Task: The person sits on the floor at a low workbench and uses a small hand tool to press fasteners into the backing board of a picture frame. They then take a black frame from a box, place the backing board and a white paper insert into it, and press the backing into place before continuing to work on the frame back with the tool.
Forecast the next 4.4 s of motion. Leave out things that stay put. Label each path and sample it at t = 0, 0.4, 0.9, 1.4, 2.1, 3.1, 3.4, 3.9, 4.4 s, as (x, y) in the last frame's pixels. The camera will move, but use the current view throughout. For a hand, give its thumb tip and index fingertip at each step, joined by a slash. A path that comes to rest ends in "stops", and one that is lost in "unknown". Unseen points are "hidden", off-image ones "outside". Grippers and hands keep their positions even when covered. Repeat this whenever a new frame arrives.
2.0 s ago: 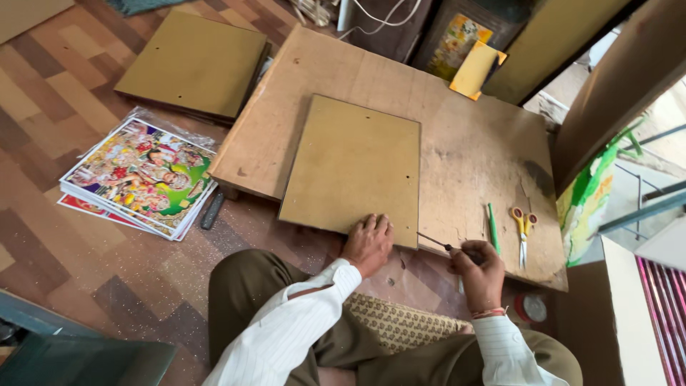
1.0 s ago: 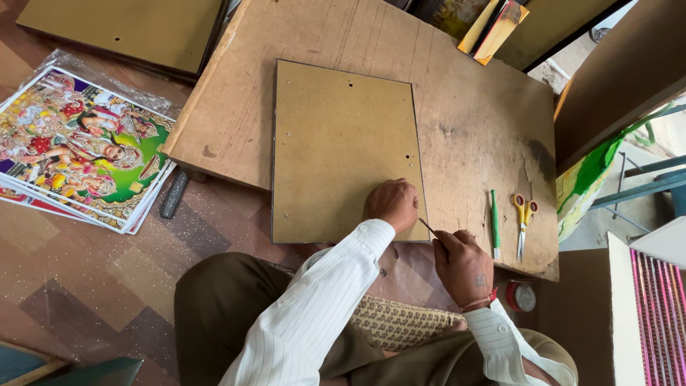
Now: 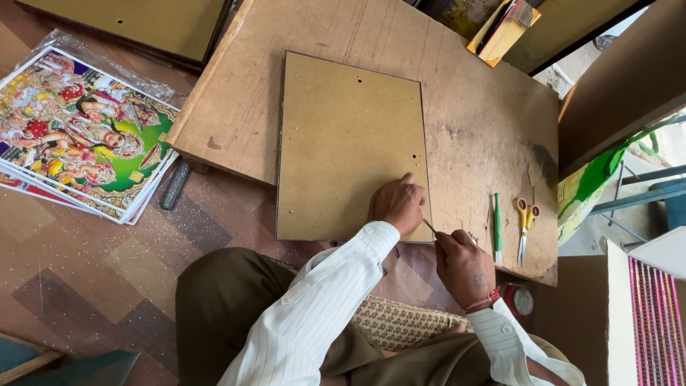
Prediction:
right hand: (437, 242)/(435, 237) (445, 234)/(445, 232) (452, 249)/(440, 228) (442, 237)/(439, 229) (453, 250)/(434, 235) (452, 234)/(453, 226) (455, 247)/(448, 237) (444, 234)/(442, 233) (446, 228)/(442, 233)

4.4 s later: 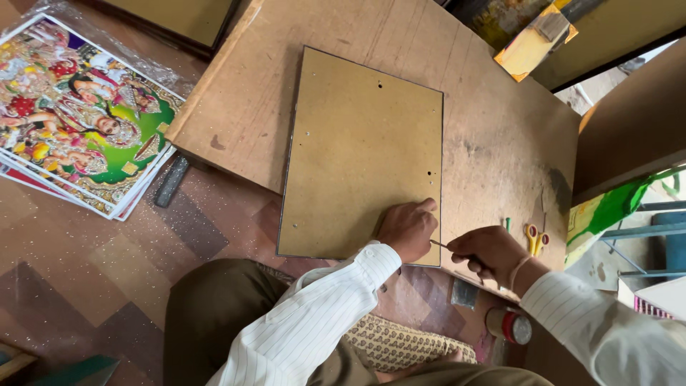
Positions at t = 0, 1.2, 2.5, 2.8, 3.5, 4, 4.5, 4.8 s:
small black-handled screwdriver: (457, 252) (458, 251) (454, 250) (454, 248) (472, 247) (438, 294) (448, 269) (438, 241)
left hand: (421, 232)/(426, 233) (423, 231)/(426, 234) (420, 234)/(423, 237) (422, 234)/(424, 237) (421, 244)/(431, 224) (413, 252)/(412, 248) (408, 235)/(411, 224) (304, 212)/(283, 183)
right hand: (455, 247)/(450, 250) (454, 255)/(440, 243) (460, 259)/(450, 250) (451, 247)/(444, 245) (455, 258)/(462, 246) (427, 279)/(421, 281) (441, 249)/(432, 247) (429, 232)/(424, 229)

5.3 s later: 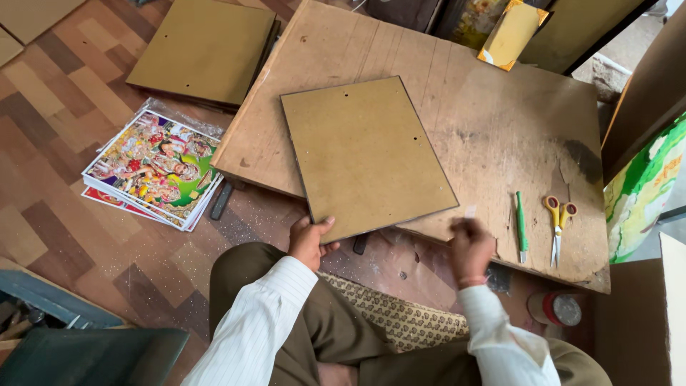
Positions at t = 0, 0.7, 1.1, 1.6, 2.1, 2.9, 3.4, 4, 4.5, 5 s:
small black-handled screwdriver: (465, 234) (406, 242) (403, 244) (411, 253) (416, 280) (410, 276) (402, 276) (399, 265) (450, 254) (428, 220)
left hand: (330, 218)/(329, 215) (330, 216)/(332, 223) (342, 225)/(337, 226) (318, 208)/(311, 201) (389, 275)/(392, 269) (389, 213)/(391, 211) (386, 213)/(389, 211) (389, 213)/(387, 208) (393, 212)/(395, 207) (401, 214)/(401, 212)
right hand: (455, 216)/(451, 213) (392, 233)/(400, 234) (393, 232)/(400, 233) (400, 245)/(406, 239) (400, 271)/(402, 266) (396, 261)/(395, 262) (389, 263)/(388, 257) (395, 264)/(396, 249) (442, 250)/(447, 241) (432, 223)/(441, 208)

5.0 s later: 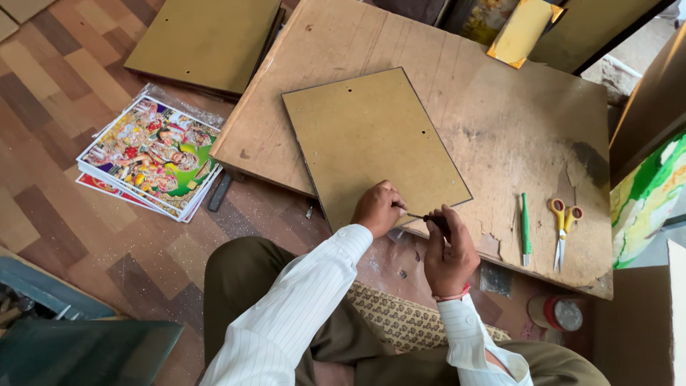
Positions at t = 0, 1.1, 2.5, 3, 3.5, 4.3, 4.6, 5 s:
right hand: (435, 222)/(446, 207) (429, 215)/(444, 206) (434, 212)/(461, 192) (434, 206)/(456, 198) (431, 204)/(450, 195) (431, 215)/(443, 204) (425, 211)/(443, 214) (425, 223)/(435, 221)

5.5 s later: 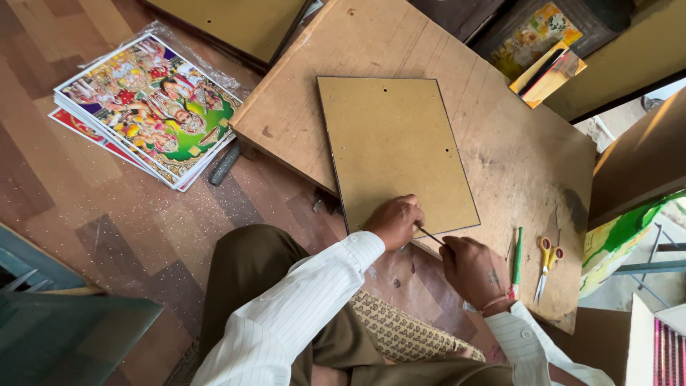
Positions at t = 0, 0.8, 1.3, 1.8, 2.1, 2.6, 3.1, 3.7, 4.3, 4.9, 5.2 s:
right hand: (442, 247)/(442, 244) (458, 244)/(445, 246) (456, 259)/(439, 240) (448, 240)/(446, 237) (443, 250)/(442, 239) (454, 255)/(452, 243) (456, 243)/(450, 243) (450, 243)/(445, 244) (452, 240)/(450, 241) (450, 243)/(450, 239) (452, 237)/(451, 237)

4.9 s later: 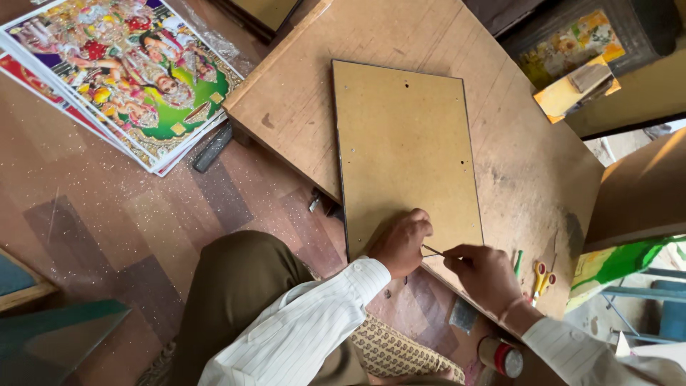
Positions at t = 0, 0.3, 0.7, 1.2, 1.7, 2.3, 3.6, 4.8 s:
right hand: (449, 259)/(448, 253) (451, 252)/(449, 251) (447, 262)/(446, 259) (453, 272)/(439, 258) (453, 246)/(452, 244) (454, 255)/(451, 257) (455, 262)/(449, 258) (450, 259)/(447, 256)

